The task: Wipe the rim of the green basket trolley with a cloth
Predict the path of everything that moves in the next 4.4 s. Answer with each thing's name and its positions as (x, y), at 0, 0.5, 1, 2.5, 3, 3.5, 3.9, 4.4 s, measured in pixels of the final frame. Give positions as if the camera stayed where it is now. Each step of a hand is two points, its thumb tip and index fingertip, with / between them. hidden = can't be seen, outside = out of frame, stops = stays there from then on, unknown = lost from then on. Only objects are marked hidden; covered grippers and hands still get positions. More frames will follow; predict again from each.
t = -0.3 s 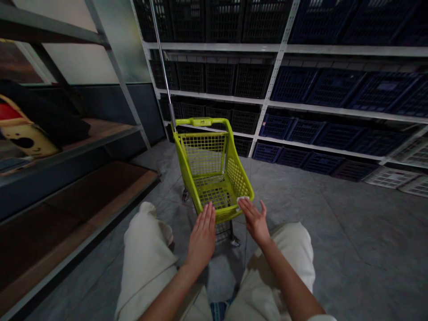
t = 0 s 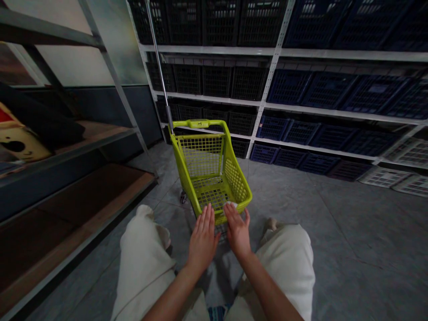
small white cloth: (231, 206) (245, 199) (246, 197) (238, 201) (247, 196) (237, 201) (218, 205) (242, 199)
right hand: (234, 223)/(225, 204) (247, 215)/(240, 198) (255, 214)/(244, 197) (241, 218)/(232, 201) (257, 211)/(247, 195) (247, 217)/(234, 201) (221, 225)/(211, 208) (252, 213)/(239, 197)

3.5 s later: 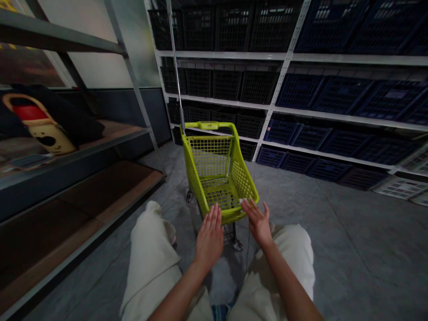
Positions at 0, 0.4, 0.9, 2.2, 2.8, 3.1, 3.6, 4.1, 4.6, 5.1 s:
small white cloth: (243, 202) (225, 204) (248, 200) (240, 202) (231, 205) (251, 197) (244, 202) (225, 205) (235, 203) (253, 197)
right hand: (253, 218)/(241, 201) (227, 224)/(218, 207) (258, 215)/(246, 198) (251, 222)/(239, 203) (239, 226)/(225, 208) (259, 215)/(249, 197) (256, 216)/(242, 200) (229, 226)/(218, 207) (241, 222)/(231, 203) (263, 214)/(251, 197)

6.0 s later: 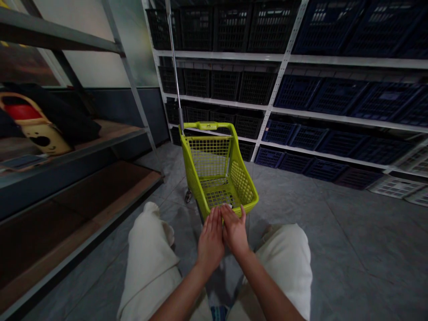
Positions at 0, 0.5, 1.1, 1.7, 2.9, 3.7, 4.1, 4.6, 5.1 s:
small white cloth: (226, 207) (251, 198) (253, 197) (253, 199) (239, 204) (252, 199) (227, 207) (227, 205) (248, 201)
right hand: (229, 221)/(219, 208) (257, 216)/(247, 199) (262, 215)/(252, 197) (264, 214)/(252, 196) (251, 221)/(237, 204) (262, 214)/(250, 198) (235, 225)/(223, 208) (232, 225)/(222, 207) (251, 218)/(243, 199)

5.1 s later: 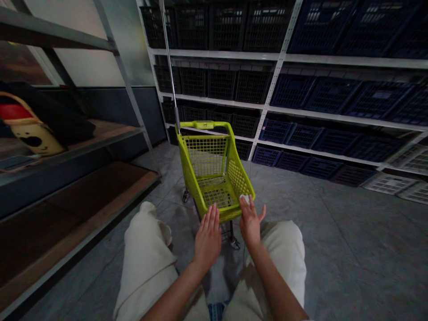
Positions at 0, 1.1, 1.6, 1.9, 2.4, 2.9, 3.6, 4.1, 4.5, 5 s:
small white cloth: (244, 199) (240, 201) (221, 204) (249, 196) (239, 200) (221, 204) (221, 204) (250, 198) (242, 205) (195, 210)
left hand: (217, 227)/(218, 209) (217, 227)/(219, 209) (215, 227)/(218, 209) (218, 227)/(219, 209) (214, 229)/(218, 210) (213, 228)/(217, 209) (213, 229)/(218, 209) (218, 223)/(218, 206) (213, 219)/(203, 202) (187, 205)/(185, 192)
right hand: (247, 216)/(239, 197) (250, 216)/(237, 201) (225, 223)/(214, 207) (257, 214)/(247, 195) (249, 217)/(237, 201) (227, 224)/(215, 207) (231, 221)/(218, 207) (259, 211)/(246, 198) (248, 218)/(237, 205) (196, 228)/(189, 215)

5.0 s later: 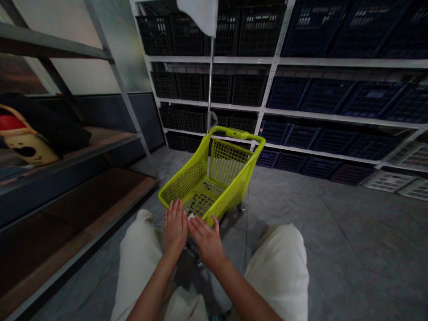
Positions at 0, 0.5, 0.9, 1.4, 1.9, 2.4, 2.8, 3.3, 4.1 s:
green basket trolley: (211, 182) (219, 186) (227, 184) (229, 185) (232, 185) (234, 186) (235, 186) (236, 186) (240, 187)
small white cloth: (191, 217) (231, 191) (242, 188) (214, 208) (229, 206) (247, 196) (244, 199) (238, 205) (245, 200)
left hand: (184, 212)/(181, 199) (187, 211)/(188, 198) (214, 233)/(208, 215) (212, 235)/(210, 215) (217, 238)/(216, 216) (223, 240)/(222, 219) (226, 242)/(226, 220) (227, 243)/(226, 221) (217, 234)/(211, 214)
right hand: (193, 236)/(186, 222) (244, 202)/(231, 192) (251, 196)/(241, 188) (223, 223)/(210, 213) (231, 222)/(218, 209) (253, 211)/(240, 196) (258, 211)/(241, 200) (252, 220)/(235, 210) (250, 210)/(239, 197)

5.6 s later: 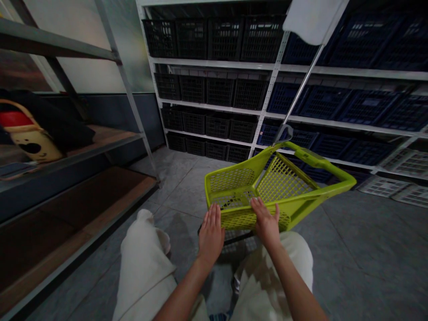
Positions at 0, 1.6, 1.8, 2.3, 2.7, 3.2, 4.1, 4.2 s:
small white cloth: (253, 201) (242, 208) (230, 205) (258, 201) (258, 201) (259, 201) (265, 199) (259, 201)
right hand: (262, 219)/(249, 199) (240, 223)/(231, 203) (240, 224)/(226, 207) (266, 218)/(255, 200) (266, 218)/(255, 201) (265, 218)/(255, 200) (266, 221)/(258, 200) (259, 222)/(252, 200)

